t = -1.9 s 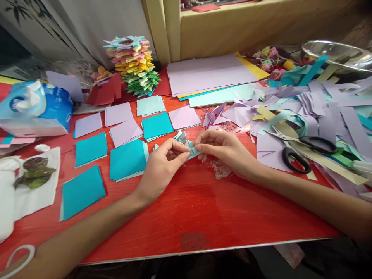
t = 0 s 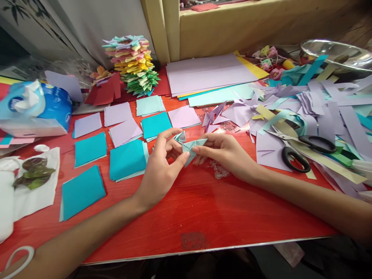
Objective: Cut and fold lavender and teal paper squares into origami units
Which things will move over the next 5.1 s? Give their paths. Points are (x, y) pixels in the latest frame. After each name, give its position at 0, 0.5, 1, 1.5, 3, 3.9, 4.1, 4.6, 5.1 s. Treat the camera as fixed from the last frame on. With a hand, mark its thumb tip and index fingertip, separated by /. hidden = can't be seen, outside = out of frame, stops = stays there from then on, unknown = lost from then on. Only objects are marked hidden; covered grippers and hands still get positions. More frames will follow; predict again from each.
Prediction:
light teal folded paper piece: (191, 149) (190, 147) (189, 149) (192, 156) (186, 147) (190, 142) (190, 140) (190, 139) (188, 144)
left hand: (189, 153)/(184, 133) (191, 149)/(187, 151) (188, 151)/(181, 140) (193, 162)/(203, 147) (190, 148)/(191, 141) (189, 145)/(186, 149) (186, 145)/(187, 143) (176, 142)/(188, 148) (181, 145)/(185, 153)
right hand: (192, 149)/(194, 152) (193, 151)/(195, 153) (193, 153)/(197, 164) (197, 156)/(188, 165) (191, 152)/(189, 159) (194, 144)/(195, 152) (195, 142)/(197, 149) (195, 144)/(197, 150) (191, 147)/(194, 152)

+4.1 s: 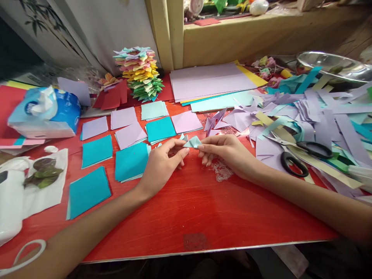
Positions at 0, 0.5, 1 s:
left hand: (189, 148)/(190, 146) (180, 146)/(191, 151) (184, 148)/(188, 156)

